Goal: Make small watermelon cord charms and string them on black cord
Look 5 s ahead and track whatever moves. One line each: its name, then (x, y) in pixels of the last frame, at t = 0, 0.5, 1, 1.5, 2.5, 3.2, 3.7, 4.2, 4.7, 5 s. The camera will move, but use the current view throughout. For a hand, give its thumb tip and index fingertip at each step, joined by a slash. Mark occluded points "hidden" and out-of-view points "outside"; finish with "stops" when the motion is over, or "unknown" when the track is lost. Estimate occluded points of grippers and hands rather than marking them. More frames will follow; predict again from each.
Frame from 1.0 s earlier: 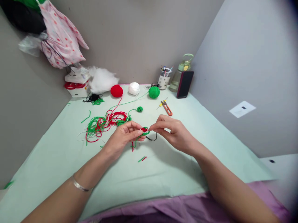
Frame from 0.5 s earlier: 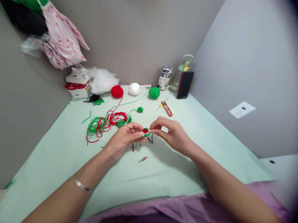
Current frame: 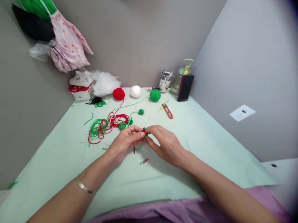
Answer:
small crocheted watermelon charm: (144, 131) (146, 134) (136, 129) (143, 133) (147, 137) (146, 136) (141, 132) (142, 131) (136, 127) (137, 126)
black cord with needle: (147, 141) (150, 139) (153, 161) (144, 143) (150, 142) (148, 143) (149, 144) (145, 142) (145, 149) (151, 142)
left hand: (147, 133)/(143, 134) (147, 135)/(142, 135) (139, 128)/(132, 129) (145, 132)/(139, 133) (146, 137)/(145, 135) (147, 137)/(148, 134) (145, 131)/(140, 130) (143, 130)/(139, 131) (137, 124)/(135, 125) (137, 123)/(135, 124)
right hand: (149, 136)/(146, 137) (145, 154)/(141, 153) (179, 210)/outside (148, 134)/(150, 135) (151, 135)/(150, 138) (149, 134)/(149, 138) (152, 124)/(152, 131) (146, 136)/(147, 141) (150, 150)/(151, 151) (153, 133)/(154, 137)

